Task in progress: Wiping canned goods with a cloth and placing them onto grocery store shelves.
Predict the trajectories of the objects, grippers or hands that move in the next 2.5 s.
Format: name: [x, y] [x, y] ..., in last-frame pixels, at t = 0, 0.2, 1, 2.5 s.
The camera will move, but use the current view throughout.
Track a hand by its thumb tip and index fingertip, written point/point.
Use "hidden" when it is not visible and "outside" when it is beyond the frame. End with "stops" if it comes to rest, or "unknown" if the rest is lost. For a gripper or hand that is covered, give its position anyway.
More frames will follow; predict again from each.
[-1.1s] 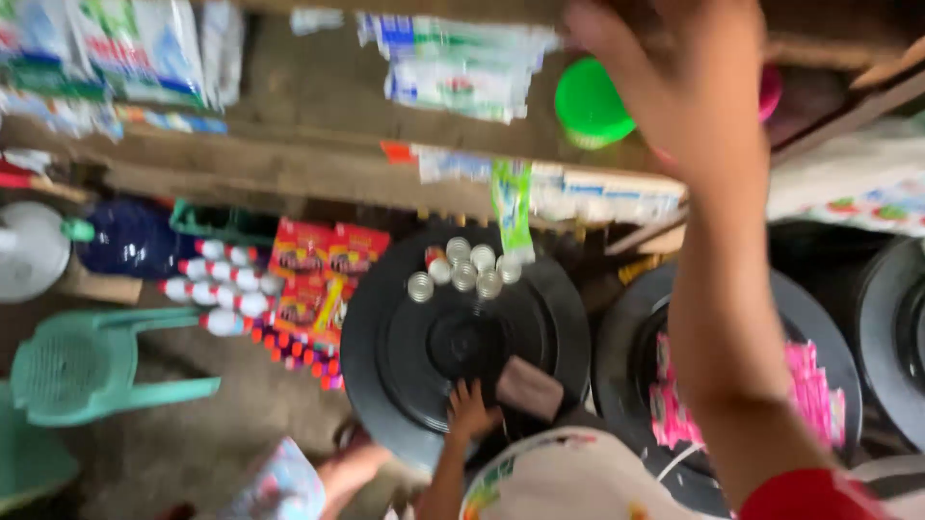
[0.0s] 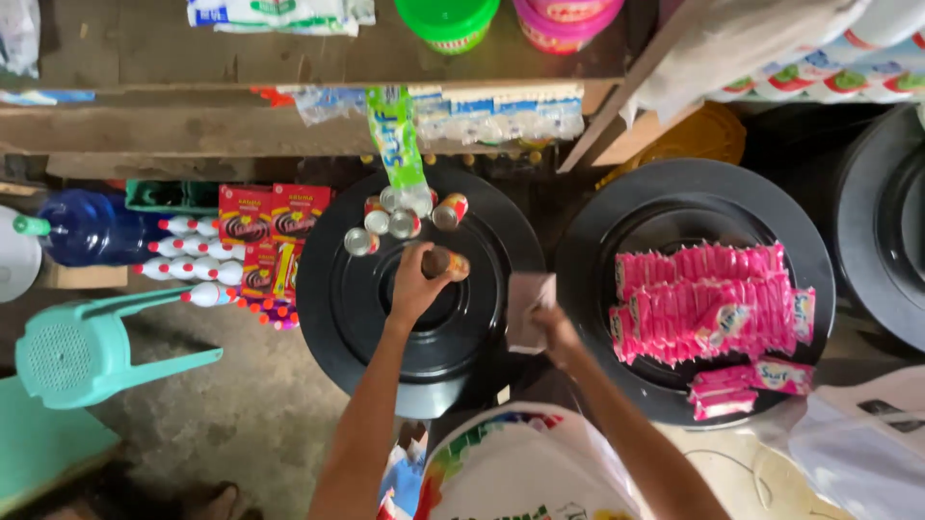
small orange-labeled can: [445, 264] [469, 283] [442, 343] [452, 400]
grayish-pink cloth: [529, 311] [537, 288] [451, 352] [453, 455]
left hand: [450, 274]/[433, 247] [467, 294]/[443, 256] [420, 372]/[426, 343] [417, 472]/[426, 434]
right hand: [533, 319]/[528, 301] [561, 291]/[537, 273] [446, 389]/[430, 348] [462, 502]/[430, 492]

